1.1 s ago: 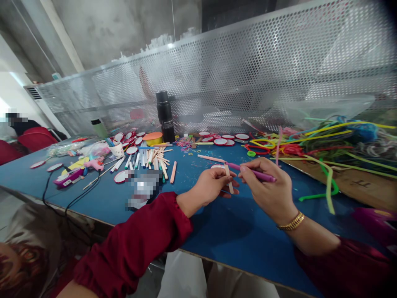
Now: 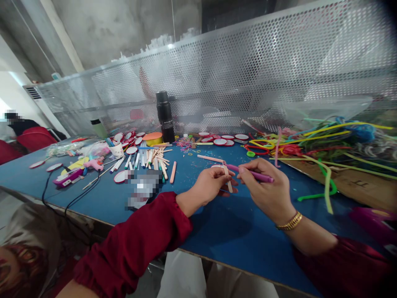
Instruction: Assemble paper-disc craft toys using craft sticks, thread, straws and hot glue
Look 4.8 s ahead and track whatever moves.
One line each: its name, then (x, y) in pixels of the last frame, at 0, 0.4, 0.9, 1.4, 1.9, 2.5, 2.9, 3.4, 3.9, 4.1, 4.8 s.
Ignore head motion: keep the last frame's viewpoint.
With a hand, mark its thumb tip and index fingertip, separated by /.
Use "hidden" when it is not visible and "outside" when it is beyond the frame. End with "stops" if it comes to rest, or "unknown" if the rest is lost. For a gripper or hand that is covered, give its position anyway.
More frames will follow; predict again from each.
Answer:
purple marker: (250, 173) (251, 172) (253, 171) (253, 171) (253, 172) (251, 172) (252, 172) (252, 173) (251, 173) (251, 173) (248, 149)
right hand: (241, 168)/(241, 173) (242, 166)/(244, 173) (243, 166)/(244, 171) (243, 166)/(245, 171) (243, 166)/(244, 171) (242, 168)/(243, 173) (242, 167)/(244, 173) (242, 167)/(243, 173) (241, 167)/(243, 173) (242, 167)/(243, 173) (246, 147)/(243, 144)

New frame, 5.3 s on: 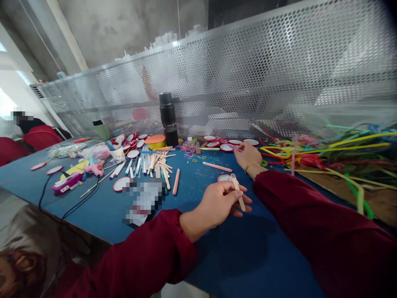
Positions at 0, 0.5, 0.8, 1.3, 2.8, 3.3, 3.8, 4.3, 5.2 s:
purple marker: (238, 148) (233, 150) (234, 149) hidden (237, 160) stops
pale yellow marker: (210, 149) (210, 149) (210, 149) (210, 149) (285, 204) (274, 204) (271, 204) stops
left hand: (243, 192)/(247, 191) (243, 192)/(247, 191) (242, 192)/(247, 191) (242, 192)/(248, 191) (248, 194)/(246, 191) (250, 197)/(248, 193) stops
right hand: (237, 150)/(238, 150) (232, 152)/(234, 155) (231, 152)/(234, 156) (227, 146)/(228, 147) (268, 188)/(263, 184) (256, 193)/(260, 197) (254, 193)/(257, 197) stops

